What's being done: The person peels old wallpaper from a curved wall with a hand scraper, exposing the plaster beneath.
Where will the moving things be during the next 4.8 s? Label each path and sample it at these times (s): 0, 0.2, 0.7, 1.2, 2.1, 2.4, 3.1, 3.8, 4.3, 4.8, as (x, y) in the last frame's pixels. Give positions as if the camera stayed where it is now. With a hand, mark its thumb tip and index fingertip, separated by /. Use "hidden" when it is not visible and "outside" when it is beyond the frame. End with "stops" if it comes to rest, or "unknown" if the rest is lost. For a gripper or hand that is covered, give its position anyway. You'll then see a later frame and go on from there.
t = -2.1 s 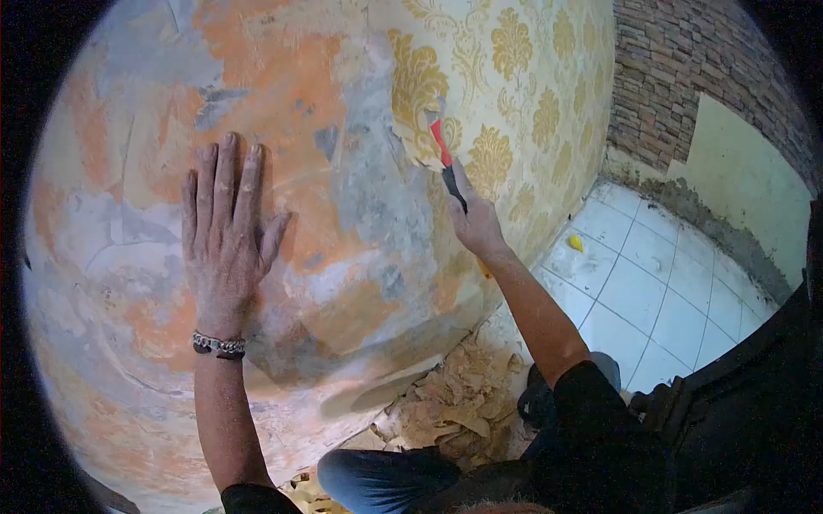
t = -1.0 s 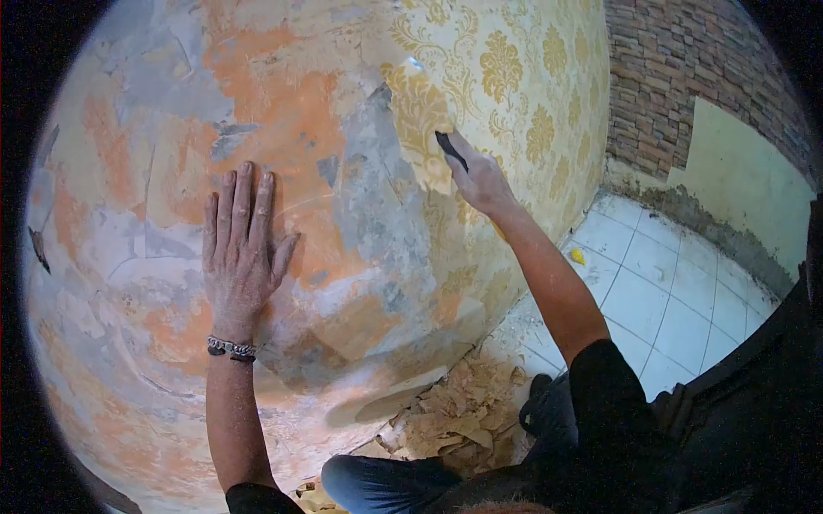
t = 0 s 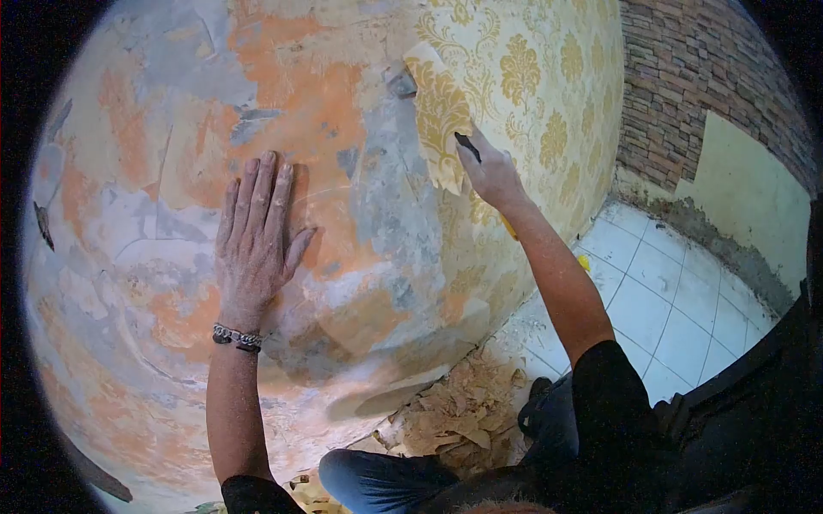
red, black and yellow hand scraper: (472, 152) (475, 144) (478, 126) (479, 111) (474, 268) (501, 369) (495, 311) (449, 301) (438, 302) (440, 300)
left hand: (308, 226)/(287, 164) (309, 224)/(289, 163) (446, 191)/(414, 165) (432, 166)/(442, 179) (401, 377)/(395, 354) (320, 197)/(305, 138) (438, 141)/(436, 88) (428, 93)/(430, 48) (403, 69)/(414, 39) (402, 60)/(414, 44)
right hand: (460, 152)/(465, 127) (462, 145)/(467, 113) (481, 131)/(477, 114) (475, 115)/(474, 111) (474, 271)/(475, 267) (495, 369)/(498, 374) (494, 309)/(486, 314) (451, 302)/(444, 309) (439, 307)/(433, 312) (442, 305)/(437, 312)

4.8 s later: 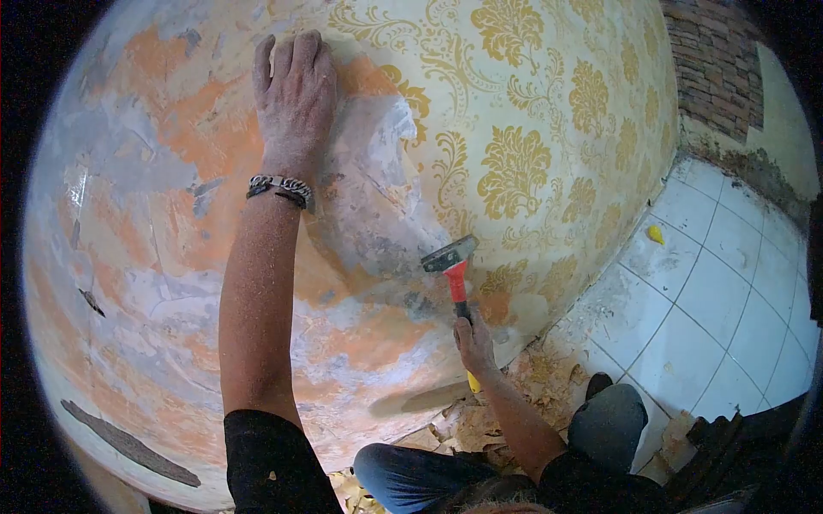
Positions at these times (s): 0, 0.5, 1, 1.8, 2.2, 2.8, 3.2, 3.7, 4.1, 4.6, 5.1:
red, black and yellow hand scraper: (462, 310) (466, 309) (419, 236) (334, 189) (397, 191) (412, 132) (384, 88) (416, 109) (419, 111) (398, 89) (375, 76)
left hand: (318, 75)/(323, 52) (366, 116)/(343, 54) (227, 198)/(180, 168) (360, 303)/(362, 285) (460, 323)/(457, 295) (440, 400)/(440, 380) (449, 409)/(445, 389) (451, 416)/(447, 397) (450, 413)/(446, 401) stops
right hand: (461, 317)/(461, 321) (462, 317)/(462, 321) (414, 250)/(430, 195) (321, 171)/(340, 109) (376, 190)/(381, 132) (400, 132)/(400, 90) (368, 92)/(366, 53) (401, 114)/(403, 74) (401, 113)/(399, 71) (387, 91)/(378, 53) unknown

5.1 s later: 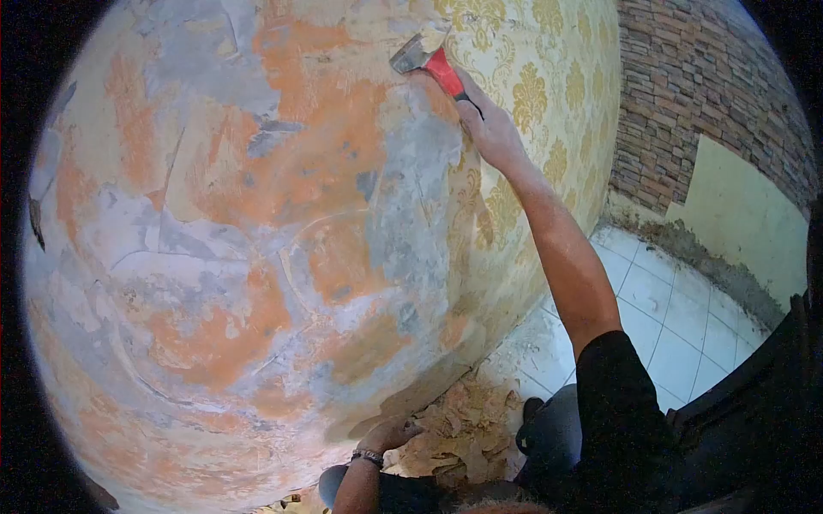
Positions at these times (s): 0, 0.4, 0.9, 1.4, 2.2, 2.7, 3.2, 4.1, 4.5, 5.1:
red, black and yellow hand scraper: (469, 108) (460, 93) (461, 96) (439, 175) (454, 212) (453, 214) (459, 215) (456, 229) (451, 227) (446, 229)
left hand: (421, 431)/(411, 423) (418, 429)/(407, 408) (423, 435)/(404, 418) (411, 413)/(403, 400) (472, 121)/(475, 55) (444, 79)/(454, 61) (463, 54)/(463, 50) (427, 51)/(442, 30) (360, 54)/(362, 43) (439, 11)/outside

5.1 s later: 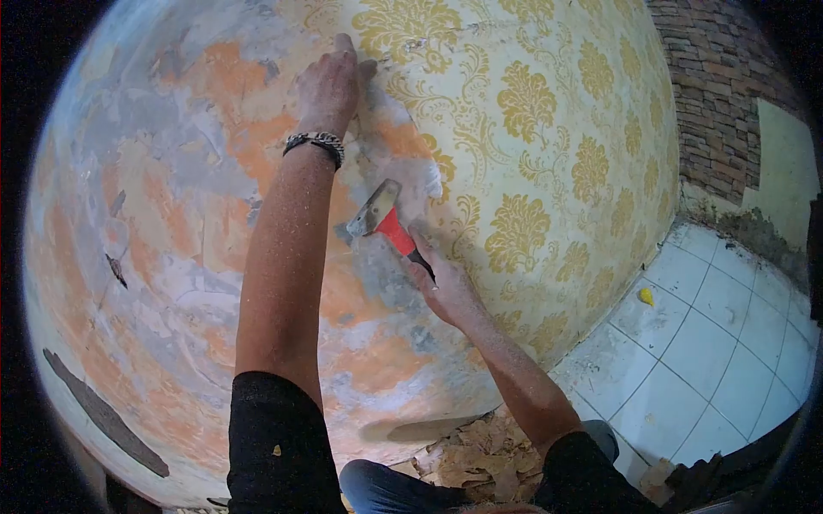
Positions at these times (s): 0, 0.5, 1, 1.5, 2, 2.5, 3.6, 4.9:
red, black and yellow hand scraper: (422, 263) (435, 254) (433, 272) (402, 212) (386, 234) (422, 323) (421, 362) (444, 354)
left hand: (359, 63)/(343, 57) (324, 107)/(315, 108) (381, 415)/(381, 409) (413, 431)/(416, 419) (420, 447)/(419, 437) (417, 439)/(411, 422) (407, 422)/(407, 421) (437, 417)/(438, 417)
right hand: (413, 265)/(419, 228) (428, 258)/(432, 221) (427, 273)/(441, 233) (386, 189)/(399, 144) (374, 211)/(383, 166) (421, 313)/(440, 280) (425, 324)/(447, 299) (441, 321)/(462, 294)

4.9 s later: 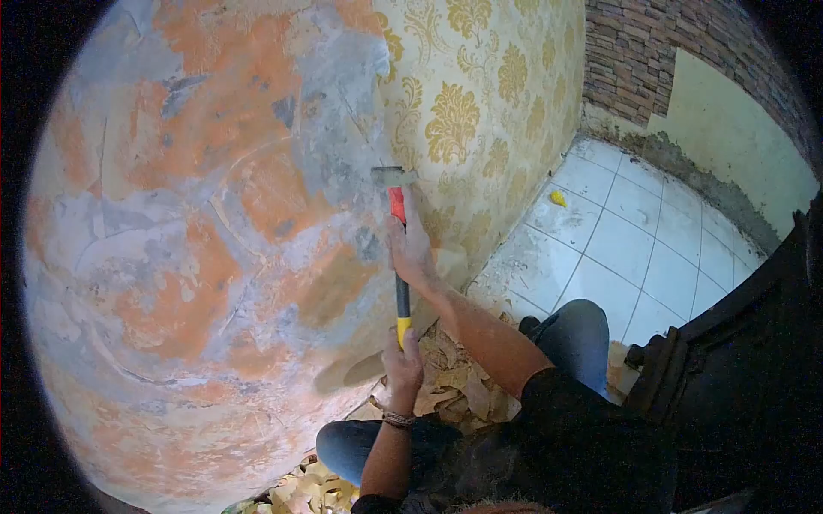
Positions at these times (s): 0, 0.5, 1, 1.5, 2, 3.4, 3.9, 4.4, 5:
red, black and yellow hand scraper: (400, 253) (419, 241) (433, 191) (434, 183) (433, 157) (451, 129) (424, 46) (470, 202) (460, 202)
crumpled strip of wallpaper: hidden hidden (411, 157) (411, 153) (408, 114) (419, 116) (381, 13) (398, 239) hidden
left hand: (408, 329)/(406, 331) (432, 316)/(423, 313) (311, 314)/(284, 297) (312, 312)/(286, 296) unknown
right hand: (392, 214)/(408, 183) (411, 250)/(415, 245) (429, 196)/(433, 188) (431, 179)/(433, 179) (427, 159)/(432, 160) (443, 124)/(445, 127) (416, 45)/(420, 41) (470, 213)/(479, 201) (455, 205)/(452, 198)

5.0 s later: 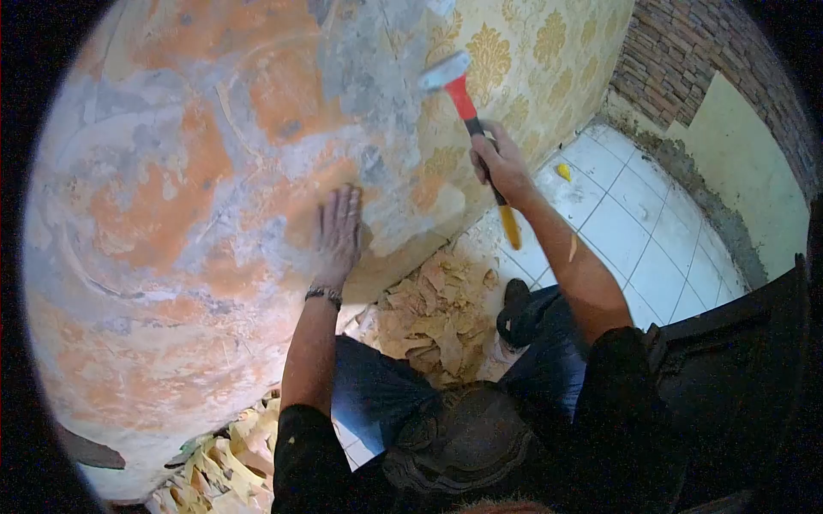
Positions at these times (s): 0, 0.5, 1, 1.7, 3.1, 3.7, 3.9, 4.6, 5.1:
red, black and yellow hand scraper: (480, 139) (374, 222) (358, 212) (379, 207) (441, 229) (440, 223) (440, 224) (432, 223) (420, 217)
left hand: (355, 223)/(349, 191) (344, 253)/(359, 241) (291, 273)/(302, 260) (354, 264)/(342, 264) (355, 279)/(349, 257) (293, 260)/(290, 240) (293, 261)/(286, 241) (293, 260)/(284, 241) (424, 183)/(411, 177)
right hand: (475, 140)/(472, 134) (396, 189)/(391, 190) (369, 193)/(368, 200) (384, 190)/(381, 191) (439, 220)/(436, 234) (439, 212)/(440, 218) (432, 218)/(436, 219) (434, 208)/(427, 229) (436, 192)/(415, 203)

